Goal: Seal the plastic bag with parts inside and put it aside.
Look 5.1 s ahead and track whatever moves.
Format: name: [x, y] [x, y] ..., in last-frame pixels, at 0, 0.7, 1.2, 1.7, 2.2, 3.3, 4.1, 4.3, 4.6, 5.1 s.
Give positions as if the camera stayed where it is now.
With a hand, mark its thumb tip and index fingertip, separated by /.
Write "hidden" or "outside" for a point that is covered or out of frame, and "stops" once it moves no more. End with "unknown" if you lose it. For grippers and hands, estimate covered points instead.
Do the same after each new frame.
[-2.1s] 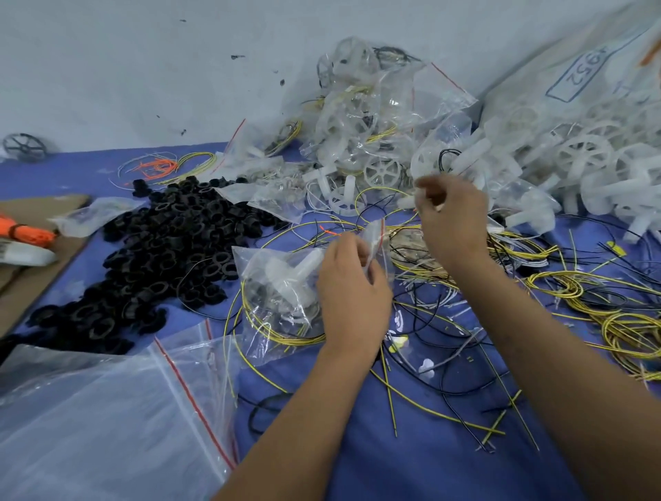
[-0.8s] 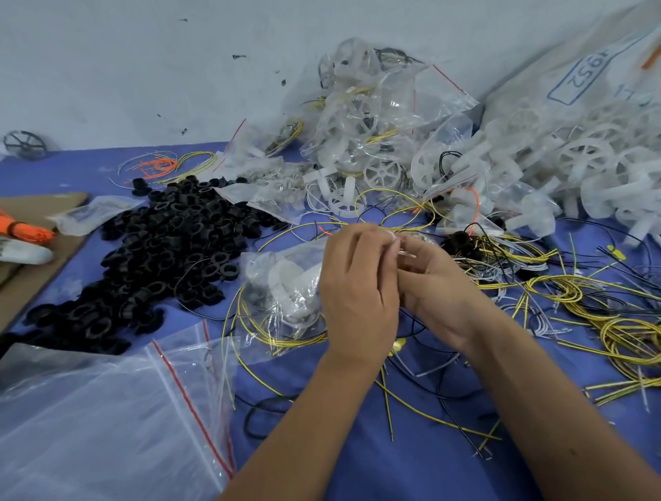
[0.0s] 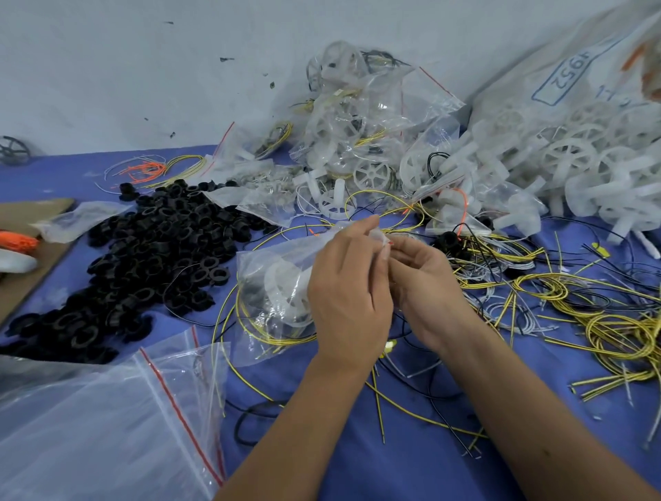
clear zip bag filled with wheels and wires: [289, 291] [292, 290] [287, 291] [272, 295] [279, 293] [343, 248] [400, 354] [401, 356] [403, 355] [407, 355]
white plastic wheel: hidden hidden hidden hidden [352, 254] [369, 248] [385, 325] [381, 329] stops
left hand: [374, 246]/[378, 248] [383, 251]/[389, 247] [372, 249]/[371, 241] [325, 236]/[309, 230] [346, 237]/[325, 238] [320, 153]/[323, 130] [311, 212]/[350, 238] [320, 214]/[352, 235] [353, 260]/[354, 248] [334, 248]/[332, 253]
right hand: [372, 257]/[367, 244] [367, 269]/[356, 266] [353, 261]/[340, 278] [358, 292]/[319, 264] [350, 276]/[360, 249] [382, 255]/[363, 206] [386, 261]/[388, 241] [393, 247]/[385, 245] [411, 244]/[409, 262] [439, 225]/[437, 243]

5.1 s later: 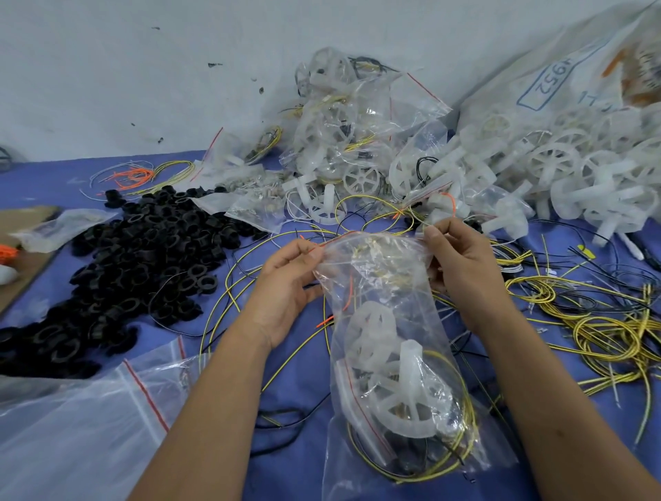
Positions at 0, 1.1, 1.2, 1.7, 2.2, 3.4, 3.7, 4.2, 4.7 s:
left hand: [323, 255]/[321, 260] [308, 262]/[302, 257] [307, 238]/[302, 234] [398, 249]/[393, 250] [389, 253]/[387, 255] [382, 255]/[381, 257] [387, 252]/[383, 256] [381, 257]/[378, 259] [373, 258]/[372, 258]
right hand: [427, 230]/[426, 248] [419, 234]/[420, 260] [416, 236]/[415, 257] [404, 237]/[412, 256] [403, 244]/[401, 252] [401, 241]/[403, 256] [400, 239]/[397, 254] [390, 249]/[386, 250] [392, 253]/[389, 253]

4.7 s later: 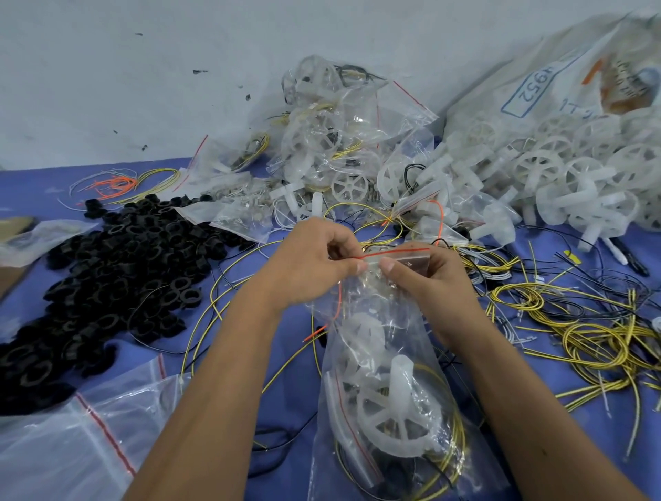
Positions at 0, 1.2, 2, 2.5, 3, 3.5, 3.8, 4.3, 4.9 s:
clear zip bag filled with wheels and wires: [390, 377] [391, 374] [390, 373] [391, 370] [390, 370] [389, 369] [391, 371] [388, 374] [376, 287]
white plastic wheel: [362, 344] [363, 341] [362, 342] [366, 339] [365, 337] [366, 335] [365, 334] [367, 335] [351, 286]
left hand: [361, 268]/[360, 268] [344, 267]/[343, 269] [351, 271]/[347, 267] [316, 262]/[314, 266] [327, 264]/[324, 267] [343, 261]/[341, 265] [352, 266]/[350, 264] [361, 268]/[355, 273] [308, 190]/[323, 223]
right hand: [380, 263]/[377, 263] [383, 258]/[384, 264] [385, 257]/[386, 258] [395, 254]/[394, 258] [392, 255]/[391, 256] [387, 256]/[387, 258] [385, 257]/[384, 258] [377, 261]/[376, 265] [375, 261]/[377, 275]

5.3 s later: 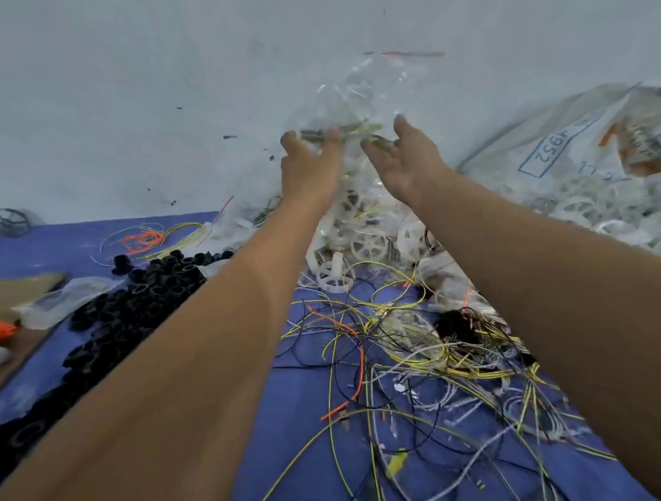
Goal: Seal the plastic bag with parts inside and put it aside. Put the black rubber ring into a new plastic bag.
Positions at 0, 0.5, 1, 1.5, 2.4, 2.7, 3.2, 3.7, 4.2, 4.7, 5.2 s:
clear zip bag filled with wheels and wires: [351, 114] [272, 231] stops
clear zip bag with red strip: outside outside outside [162, 453] [270, 437] [277, 440] [291, 433] [292, 427] [289, 440] [293, 417] [308, 402]
left hand: [331, 125]/[297, 135] [289, 269]/[295, 284] [267, 268]/[282, 281] [303, 309]/[300, 336] [374, 328]/[351, 355] [342, 341]/[351, 359] [364, 333]/[361, 357] [331, 322]/[327, 349] [365, 324]/[338, 351] [377, 370]/[356, 353] [325, 327]/[311, 340]
right hand: [392, 127]/[379, 130] [282, 355]/[279, 368] [212, 451]/[215, 448] [312, 368]/[314, 344] [371, 351]/[376, 357] [352, 360]/[363, 358] [368, 352]/[375, 337] [388, 351]/[388, 344] [325, 429]/[348, 338] [334, 440]/[359, 320] [351, 389]/[365, 334]

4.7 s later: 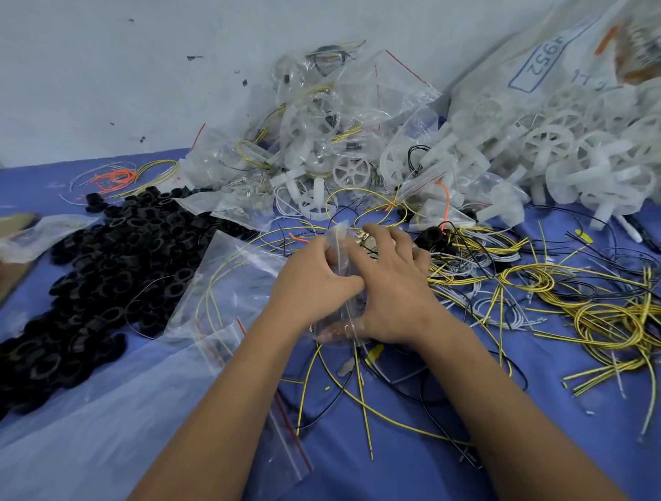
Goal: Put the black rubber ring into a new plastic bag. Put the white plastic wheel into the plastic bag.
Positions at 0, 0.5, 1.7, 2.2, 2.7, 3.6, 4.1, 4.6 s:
clear zip bag with red strip: [263, 287] [276, 275] [268, 277] [263, 270] [261, 278] [260, 277] [256, 276] [252, 278]
black rubber ring: hidden hidden [352, 247] hidden hidden hidden [320, 277] hidden
small clear packet of metal parts: [367, 256] [367, 256] [367, 256] [367, 256] [367, 256] [367, 256] [369, 272] [387, 246]
left hand: [357, 278]/[336, 266] [305, 241]/[292, 254] [327, 247]/[320, 256] [329, 234]/[320, 245] [313, 242]/[306, 251] [316, 240]/[309, 251] [293, 254]/[284, 245] [297, 272]/[318, 246]
right hand: [317, 338]/[339, 235] [332, 296]/[346, 248] [358, 259]/[358, 253] [395, 241]/[374, 240] [379, 261]/[393, 239] [399, 236]/[399, 243] [385, 259]/[385, 263] [418, 222]/[417, 225]

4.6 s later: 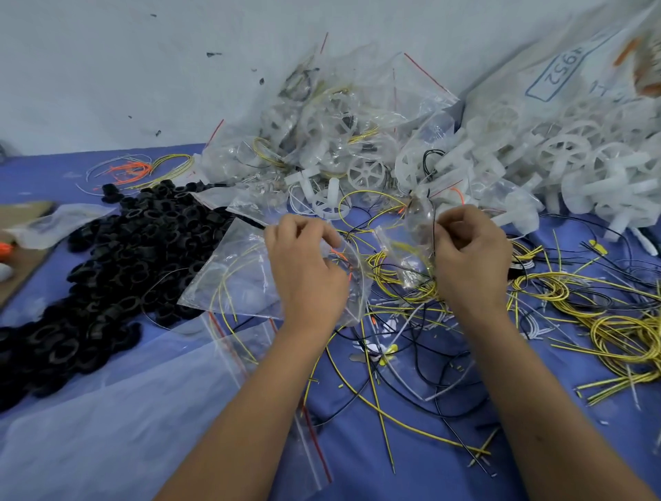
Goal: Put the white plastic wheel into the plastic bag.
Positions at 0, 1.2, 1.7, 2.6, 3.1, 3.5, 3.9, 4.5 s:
clear zip bag with red strip: [268, 274] [276, 276] [279, 275] [286, 267] [327, 229] [308, 260] [293, 272] [285, 276]
black rubber ring: hidden hidden hidden [333, 293] [283, 280] [251, 272] [219, 305] [221, 306]
small clear packet of metal parts: [413, 246] [379, 227] [378, 218] [350, 266] [305, 258] [276, 253] [242, 278] [251, 283]
coil of yellow wire: [401, 281] [401, 281] [401, 281] [401, 281] [401, 281] [408, 281] [412, 260] [412, 267]
left hand: [313, 270]/[335, 245] [356, 216]/[345, 232] [344, 243]/[341, 249] [365, 226]/[354, 223] [315, 196]/[310, 196] [352, 236]/[340, 246] [342, 236]/[298, 252] [377, 274]/[386, 233]
right hand: [435, 225]/[434, 228] [380, 240]/[379, 215] [391, 231]/[388, 225] [363, 262]/[360, 273] [433, 221]/[418, 212] [400, 259]/[411, 258] [422, 239]/[425, 248] [411, 243]/[407, 243]

